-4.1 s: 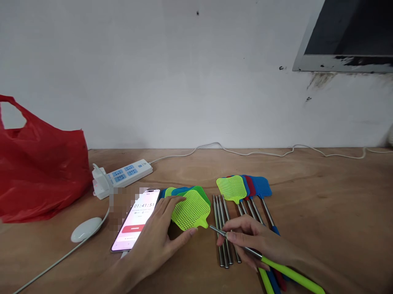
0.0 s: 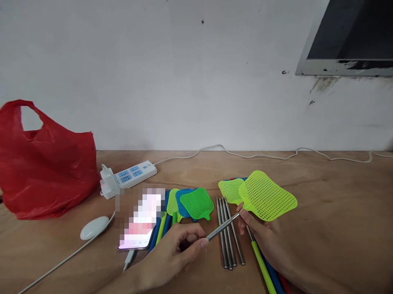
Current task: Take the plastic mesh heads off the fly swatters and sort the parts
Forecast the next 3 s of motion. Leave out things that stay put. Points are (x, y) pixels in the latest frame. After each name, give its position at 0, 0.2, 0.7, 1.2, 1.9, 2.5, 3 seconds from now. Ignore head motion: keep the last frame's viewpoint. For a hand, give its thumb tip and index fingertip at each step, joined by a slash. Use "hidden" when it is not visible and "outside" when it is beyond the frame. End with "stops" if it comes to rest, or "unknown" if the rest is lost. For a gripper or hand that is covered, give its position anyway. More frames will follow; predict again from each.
lime green mesh swatter head: (267, 196) (269, 192) (269, 189) (261, 195) (247, 166) (231, 181) (234, 184)
metal swatter handle with lime green grip: (212, 235) (212, 234) (206, 225) (204, 227) (268, 242) (254, 249) (259, 251)
left hand: (212, 240)/(200, 256) (211, 238)/(200, 255) (201, 231)/(198, 242) (199, 233)/(198, 241) (200, 235)/(201, 238) (197, 233)/(196, 243) (197, 233)/(196, 243)
right hand: (239, 208)/(237, 211) (244, 204)/(243, 208) (257, 189)/(244, 194) (243, 203)/(225, 207) (252, 190)/(252, 201) (236, 199)/(249, 217) (236, 198)/(245, 212)

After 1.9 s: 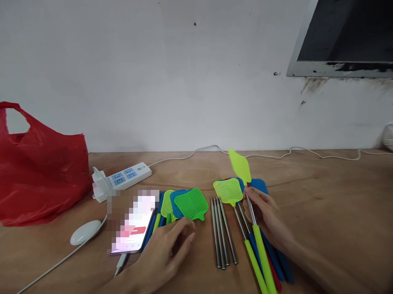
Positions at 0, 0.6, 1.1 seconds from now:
lime green mesh swatter head: (239, 166) (225, 182) (228, 184)
metal swatter handle with lime green grip: (259, 241) (248, 248) (252, 250)
right hand: (244, 189)/(244, 201) (230, 199)/(242, 217) (230, 198)/(239, 212)

